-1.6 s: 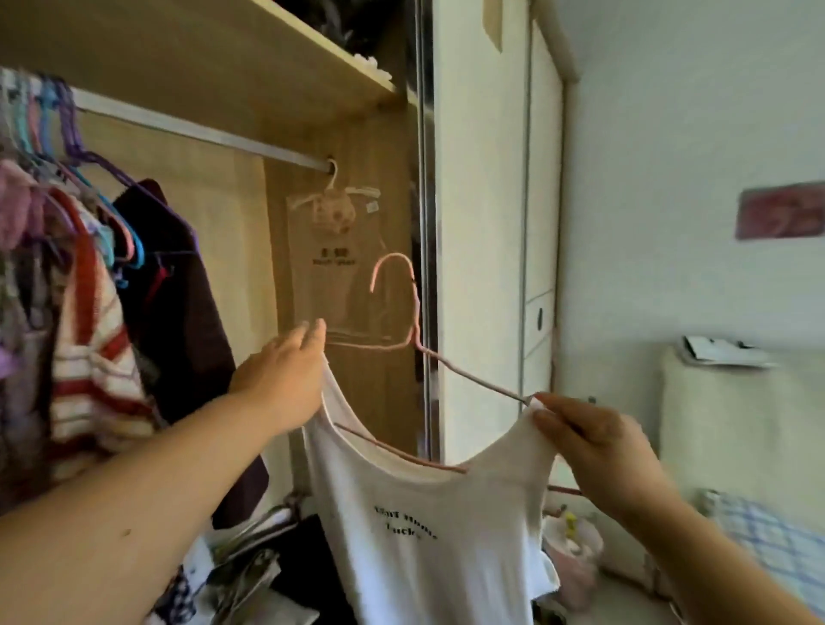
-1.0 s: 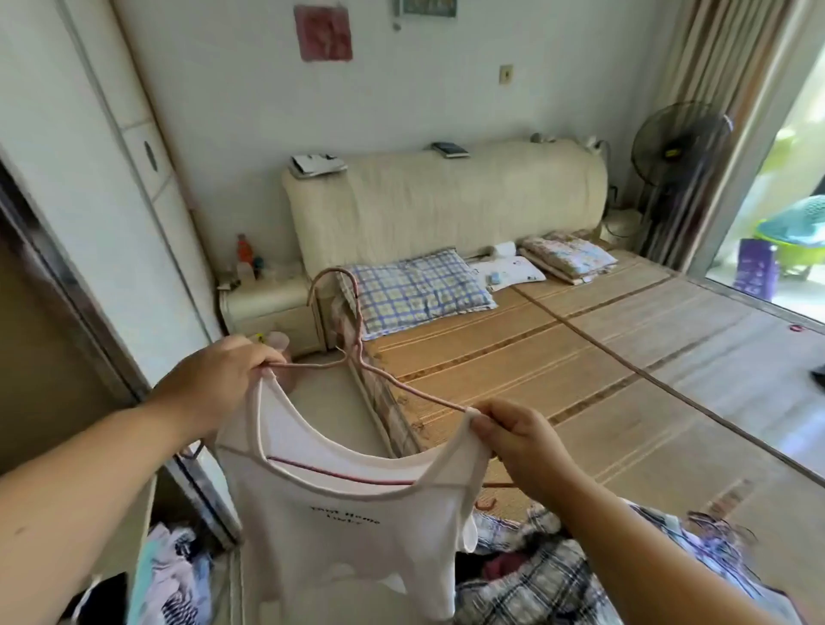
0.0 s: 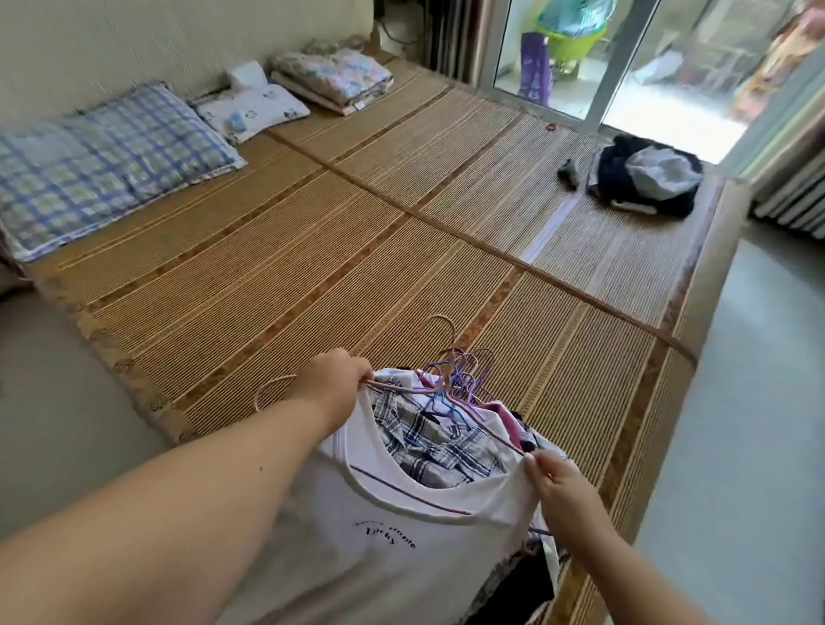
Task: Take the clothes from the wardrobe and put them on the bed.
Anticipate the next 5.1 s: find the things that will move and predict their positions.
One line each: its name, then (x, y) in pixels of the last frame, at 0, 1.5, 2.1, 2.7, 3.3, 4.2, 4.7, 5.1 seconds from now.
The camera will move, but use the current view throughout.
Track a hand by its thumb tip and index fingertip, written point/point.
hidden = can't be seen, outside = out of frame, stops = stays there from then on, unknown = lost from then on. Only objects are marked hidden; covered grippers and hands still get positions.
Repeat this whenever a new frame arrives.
white tank top on pink hanger: (387, 541) hidden hidden hidden hidden hidden hidden (397, 389)

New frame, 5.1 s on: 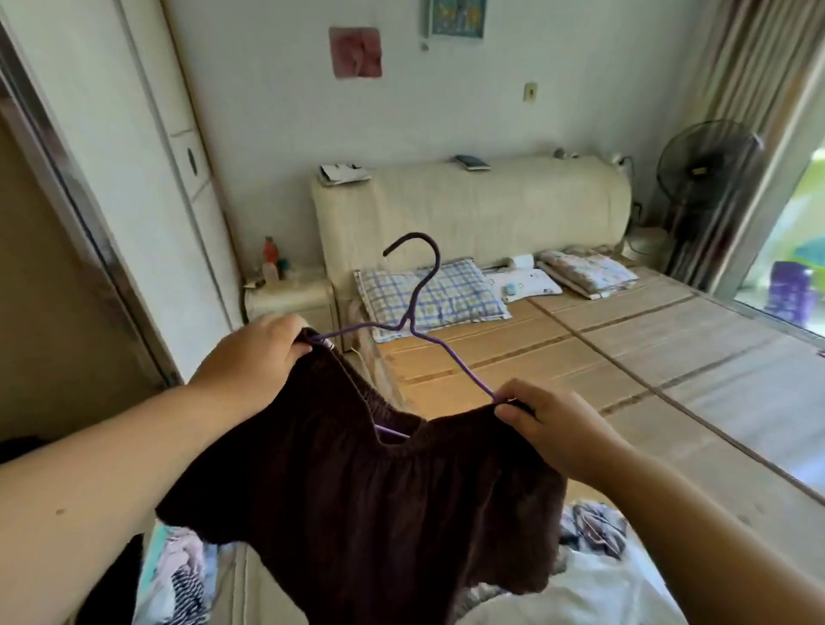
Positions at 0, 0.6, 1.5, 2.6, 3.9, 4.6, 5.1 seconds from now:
dark maroon blouse on purple hanger: (380, 503) outside outside stops
red-trimmed white camisole on purple hanger: hidden hidden hidden hidden outside outside (129, 325)
left hand: (311, 341)/(306, 341) (659, 492)/(654, 498) (657, 568)/(652, 523) outside unknown
right hand: (495, 412)/(492, 412) outside (725, 605)/(728, 564) outside outside outside (205, 126)/(194, 128)

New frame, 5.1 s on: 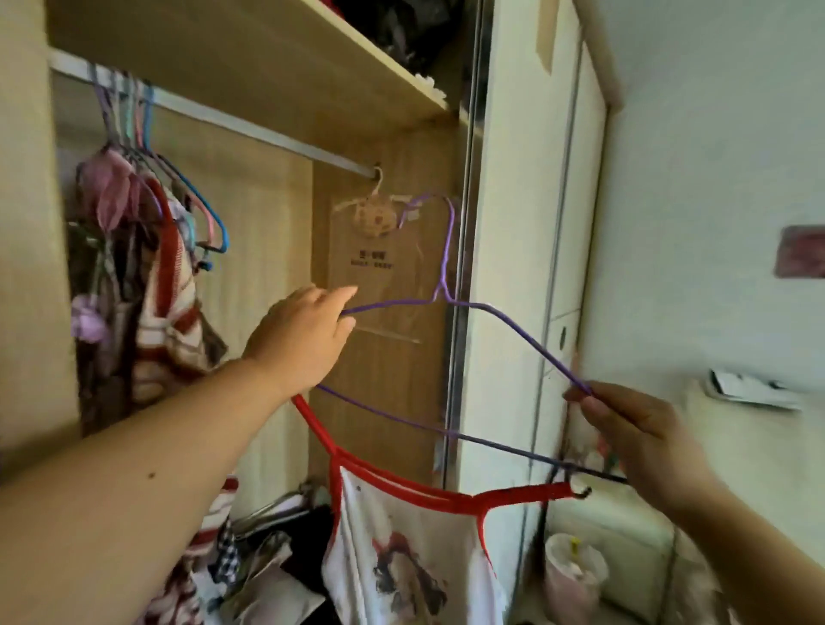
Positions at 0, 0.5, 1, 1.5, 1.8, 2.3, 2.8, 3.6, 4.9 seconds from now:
red-trimmed white camisole on purple hanger: (412, 554) outside hidden hidden hidden hidden hidden hidden hidden
black-and-white checked camisole on blue hanger: (224, 552) hidden hidden hidden hidden hidden hidden hidden (217, 332)
left hand: (347, 313)/(348, 286) outside unknown
right hand: (578, 398)/(562, 404) outside unknown

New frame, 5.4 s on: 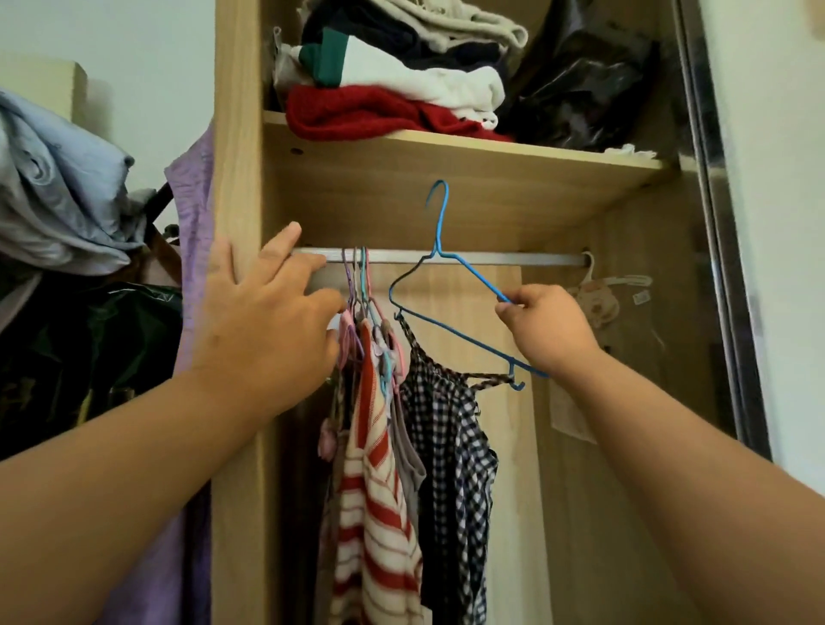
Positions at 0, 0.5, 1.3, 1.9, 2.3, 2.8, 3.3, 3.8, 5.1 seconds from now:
black-and-white checked camisole on blue hanger: (451, 483) outside hidden hidden hidden hidden hidden hidden hidden
left hand: (325, 327)/(323, 318) (484, 433)/(468, 367) unknown
right hand: (500, 298)/(497, 298) (757, 560)/(734, 536) unknown

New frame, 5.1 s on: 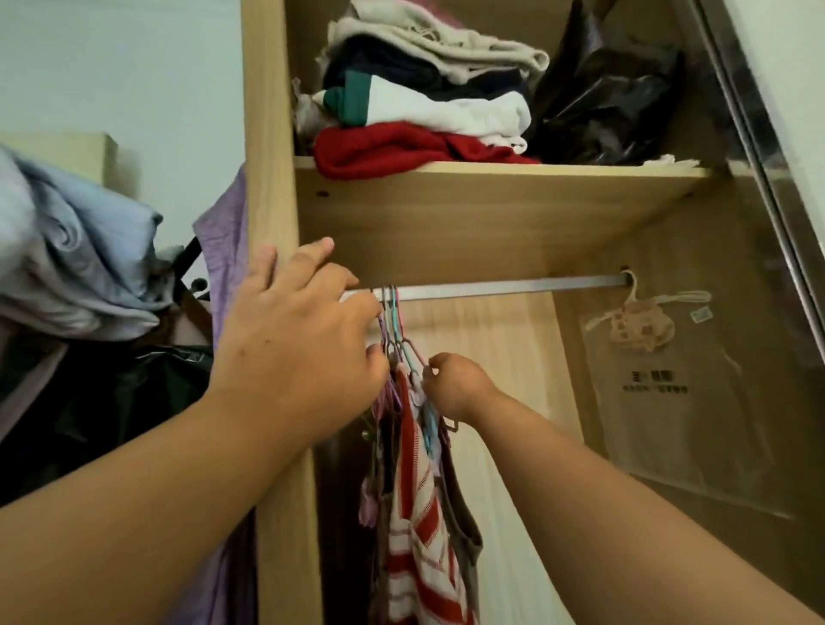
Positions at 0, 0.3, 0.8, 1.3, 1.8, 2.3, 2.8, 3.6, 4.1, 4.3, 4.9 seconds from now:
gray-brown tank top on pink hanger: (460, 515) (479, 508) (521, 474) outside hidden hidden hidden hidden hidden hidden hidden
left hand: (374, 343)/(359, 327) (370, 342)/(356, 330) (377, 338)/(357, 327) (584, 446)/(566, 374) outside unknown
right hand: (425, 378)/(430, 380) (450, 366)/(455, 375) (547, 320)/(546, 334) outside unknown

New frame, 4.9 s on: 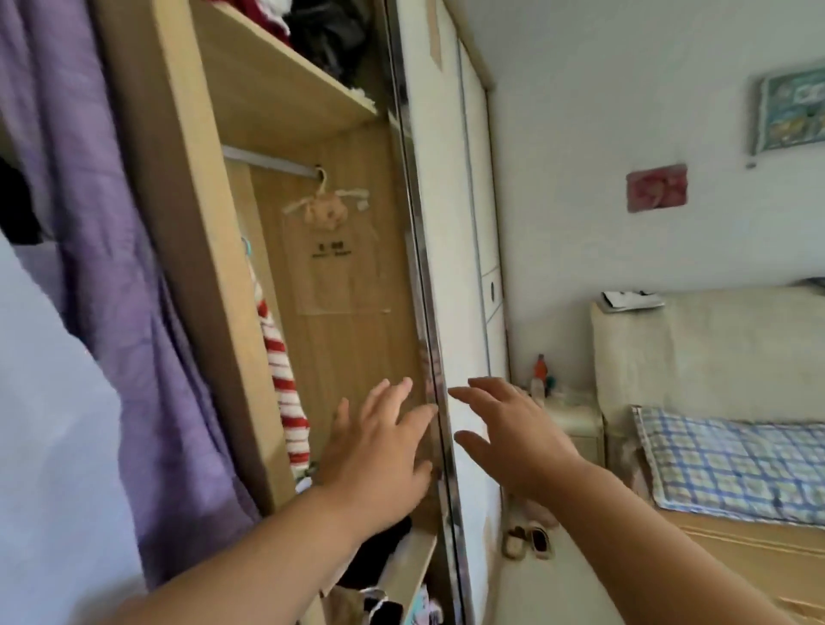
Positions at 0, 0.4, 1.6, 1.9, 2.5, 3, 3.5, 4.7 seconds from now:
floral dress with purple bow on teal hanger: hidden hidden (231, 278) (244, 266) (347, 289) (479, 373) (529, 439) outside
left hand: (431, 454)/(433, 391) (362, 357)/(355, 311) (260, 174)/(230, 172) (258, 173)/(230, 172) (335, 237)/(316, 224) (401, 314)/(400, 327) (475, 335)/(482, 344) outside
right hand: (453, 429)/(445, 379) (361, 352)/(357, 315) (199, 227)/(208, 230) (235, 194)/(231, 201) (370, 227)/(365, 231) (505, 302)/(515, 306) (568, 336)/(571, 341) unknown

